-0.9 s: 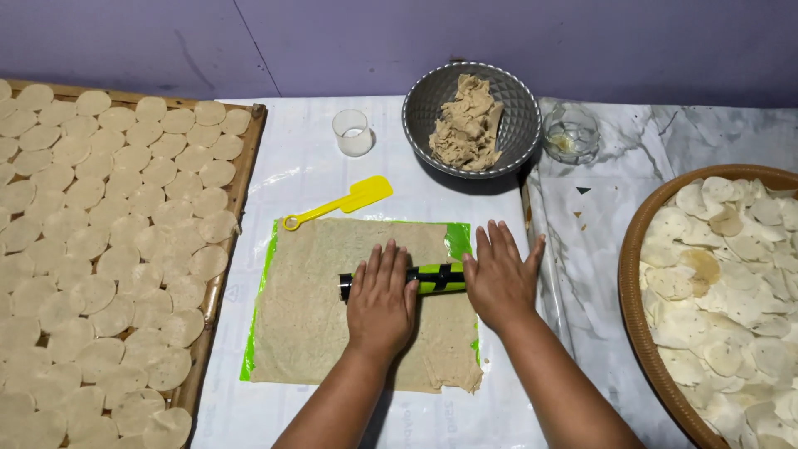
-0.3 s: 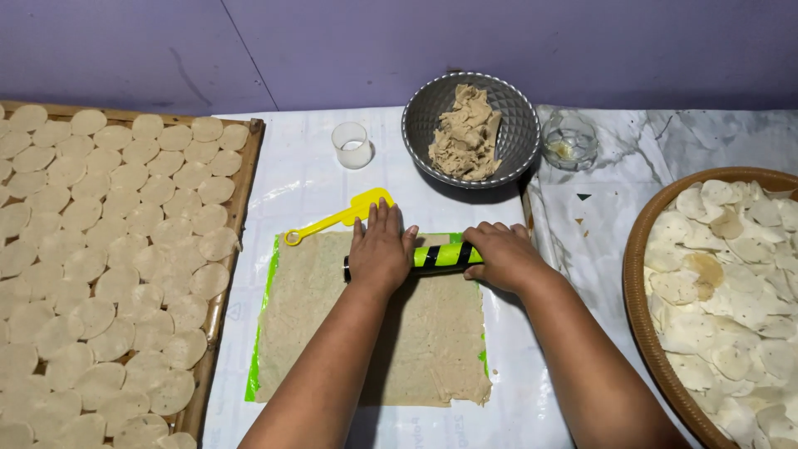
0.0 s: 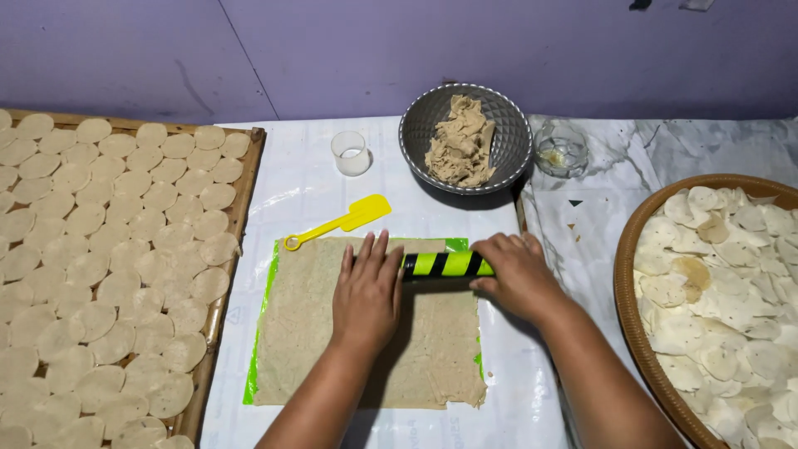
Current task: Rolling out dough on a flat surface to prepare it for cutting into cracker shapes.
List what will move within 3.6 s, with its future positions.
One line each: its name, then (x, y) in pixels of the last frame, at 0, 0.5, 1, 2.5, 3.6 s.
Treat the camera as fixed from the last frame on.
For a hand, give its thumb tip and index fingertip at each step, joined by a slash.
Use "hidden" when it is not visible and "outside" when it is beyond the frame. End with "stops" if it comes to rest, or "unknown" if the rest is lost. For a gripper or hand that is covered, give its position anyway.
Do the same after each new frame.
green and black striped rolling pin: (436, 266) (422, 262) (425, 233) (436, 244) (410, 432)
left hand: (404, 272)/(401, 247) (409, 245)/(394, 223) (404, 193)/(384, 173) (400, 214)/(378, 182) outside/(374, 402)
right hand: (476, 288)/(470, 248) (461, 244)/(473, 230) (459, 248)/(468, 224) (481, 281)/(483, 244) outside/(474, 400)

